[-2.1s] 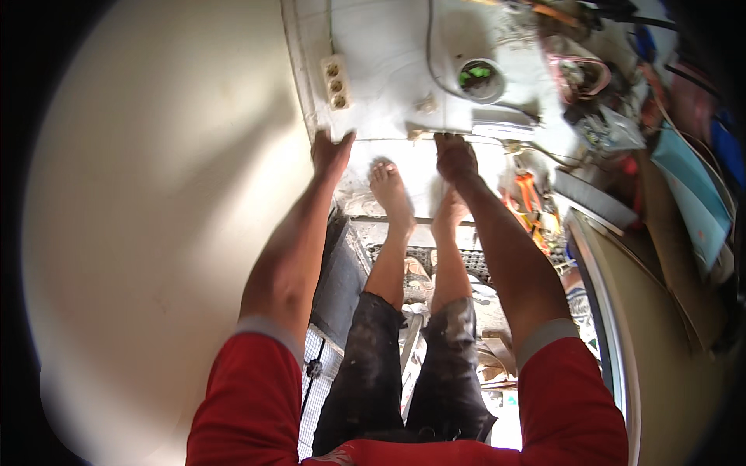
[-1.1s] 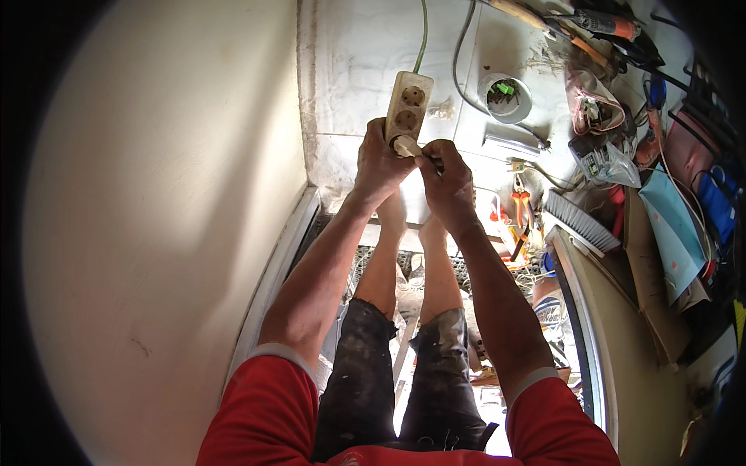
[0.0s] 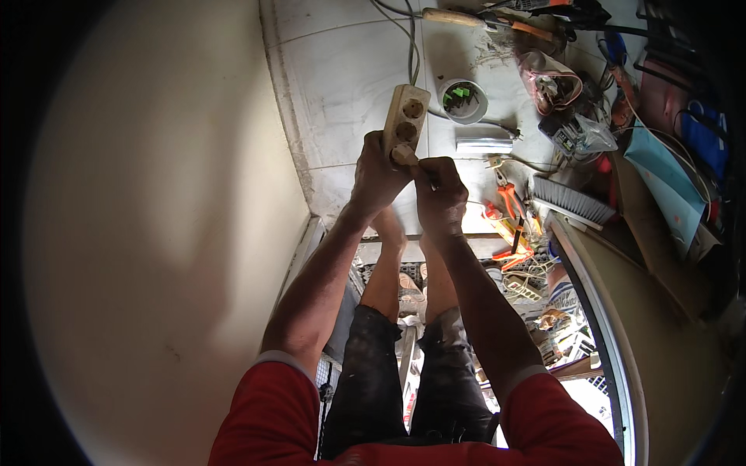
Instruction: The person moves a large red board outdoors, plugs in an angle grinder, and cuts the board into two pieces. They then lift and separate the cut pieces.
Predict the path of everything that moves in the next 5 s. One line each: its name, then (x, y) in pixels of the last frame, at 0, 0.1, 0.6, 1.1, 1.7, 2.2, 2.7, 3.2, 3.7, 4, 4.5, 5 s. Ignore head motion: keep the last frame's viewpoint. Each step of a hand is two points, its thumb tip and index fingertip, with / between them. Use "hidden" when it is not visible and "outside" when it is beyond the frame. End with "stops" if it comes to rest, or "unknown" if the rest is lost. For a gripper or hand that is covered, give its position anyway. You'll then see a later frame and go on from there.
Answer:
white three-socket power strip: (406, 126) (405, 126) (388, 129) (397, 129) (401, 134) (372, 130) (350, 138) (339, 127) (342, 133) stops
white plug with cord: (404, 156) (403, 156) (403, 161) (398, 161) (398, 168) (382, 156) (354, 155) stops
left hand: (413, 161)/(386, 137) (413, 161)/(384, 137) (408, 170)/(374, 142) (408, 170)/(377, 141) (403, 176)/(387, 140) (390, 147)/(375, 146) (363, 150)/(351, 148) (356, 118)/(337, 110) (490, 365)/(490, 278) outside unknown
right hand: (416, 167)/(423, 167) (414, 169)/(422, 167) (417, 173)/(419, 162) (408, 176)/(409, 166) (403, 182)/(409, 175) (397, 150)/(401, 136) outside (566, 26)/(551, 22) (518, 348)/(485, 311) (455, 117)/(421, 116) outside (615, 74)/(570, 50)

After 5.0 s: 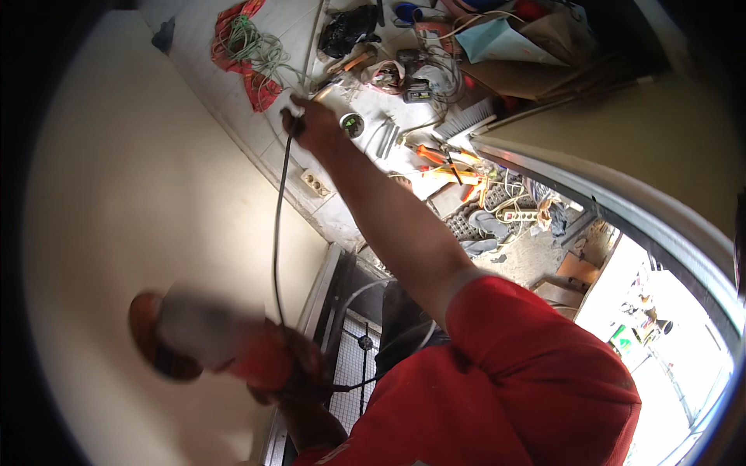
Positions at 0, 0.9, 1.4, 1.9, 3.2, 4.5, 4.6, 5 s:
orange and black angle grinder: (251, 349) (232, 423) (467, 362) (570, 306) (514, 264) (515, 252) (515, 251) (509, 247)
left hand: (239, 394)/(237, 332) (230, 435)/(196, 377) (418, 344)/(420, 308) (532, 282)/(531, 280) (509, 255)/(500, 250) (503, 246)/(497, 244) stops
right hand: (297, 93)/(293, 98) (571, 317)/(573, 324) (614, 342)/(612, 336) (559, 306)/(558, 310) (540, 213)/(546, 206) (522, 215)/(526, 207) (513, 217)/(514, 208) (508, 212)/(510, 207)

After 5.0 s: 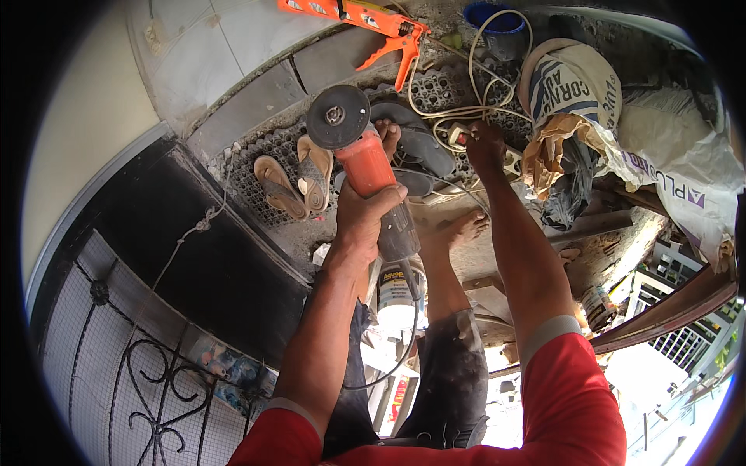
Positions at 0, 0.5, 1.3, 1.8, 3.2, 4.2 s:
orange and black angle grinder: (369, 172) (380, 207) (676, 429) (695, 369) (683, 288) (683, 289)
left hand: (400, 187)/(390, 178) (415, 234)/(389, 185) (637, 460)/(676, 418) unknown
right hand: (467, 137)/(473, 129) (417, 254)/(414, 221) outside/(631, 437) (688, 382)/(682, 368) (686, 281)/(679, 278) (686, 282)/(679, 278)

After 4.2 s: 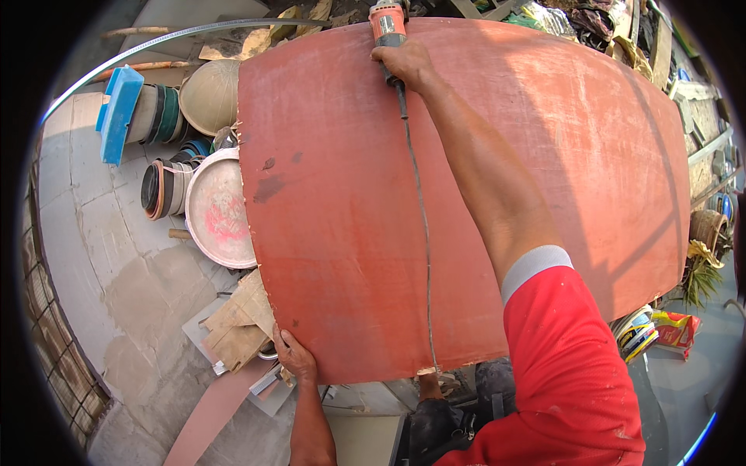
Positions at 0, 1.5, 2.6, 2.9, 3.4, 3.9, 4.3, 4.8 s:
orange and black angle grinder: (389, 31) (393, 43) (392, 95) (388, 95) (472, 125) (424, 166) (405, 145) (404, 131)
left hand: (284, 332)/(275, 323) (286, 330)/(278, 322) (284, 328)/(277, 320) (285, 330)/(278, 321) (286, 339)/(294, 337) (315, 371)/(327, 366) (312, 363)/(319, 351) (312, 361)/(320, 349)
right hand: (373, 56)/(387, 61) (378, 64)/(392, 68) (391, 132)/(402, 125) (379, 135)/(399, 122) (450, 177)/(470, 158) (416, 220)/(433, 190) (396, 190)/(416, 169) (394, 172)/(406, 168)

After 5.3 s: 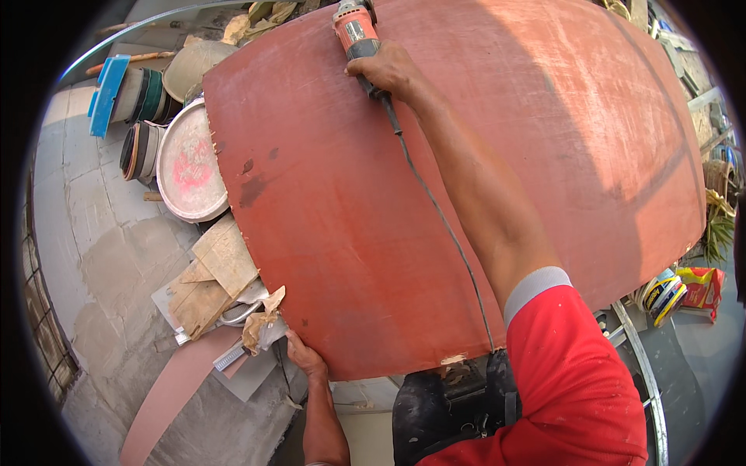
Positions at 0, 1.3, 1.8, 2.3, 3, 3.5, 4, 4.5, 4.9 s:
orange and black angle grinder: (359, 35) (365, 51) (368, 56) (372, 68) (379, 84) (384, 99) (388, 111) (394, 127) (400, 143)
right hand: (351, 73)/(367, 72) (359, 90)/(371, 88) (362, 96)/(376, 97) (367, 109)/(380, 108) (375, 129)/(389, 128) (382, 143)/(397, 139) (385, 158)/(402, 146) (390, 173)/(409, 161) (395, 190)/(416, 175)

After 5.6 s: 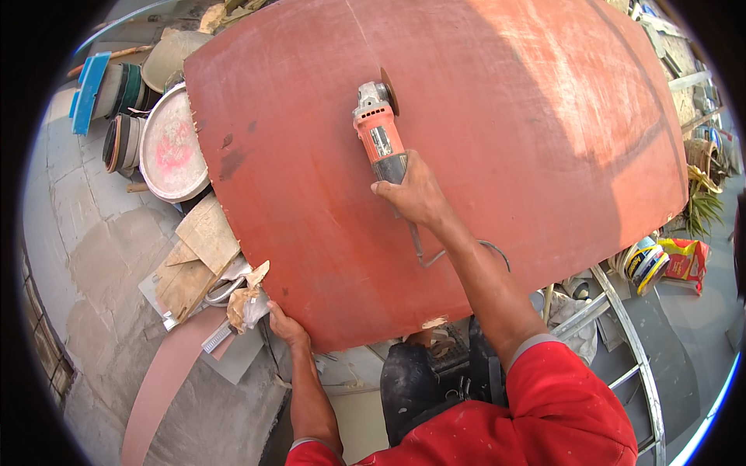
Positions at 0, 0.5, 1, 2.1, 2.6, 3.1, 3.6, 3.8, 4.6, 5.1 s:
orange and black angle grinder: (381, 141) (389, 163) (396, 186) (410, 226) (416, 240) (453, 262) (525, 359) (518, 386) (412, 241) (412, 239)
left hand: (266, 302)/(277, 293) (265, 301)/(276, 292) (265, 300)/(275, 290) (263, 298)/(272, 288) (263, 296)/(274, 286) (267, 288)/(272, 284) (287, 284)/(280, 279) (289, 302)/(278, 300) (403, 301)/(397, 282) (409, 310)/(406, 298)
right hand: (379, 184)/(399, 167) (388, 207)/(407, 188) (395, 230)/(414, 208) (408, 269)/(426, 241) (411, 282)/(428, 252) (439, 309)/(462, 273) (486, 391)/(513, 360) (478, 413)/(505, 380) (405, 282)/(424, 256) (408, 280)/(427, 255)

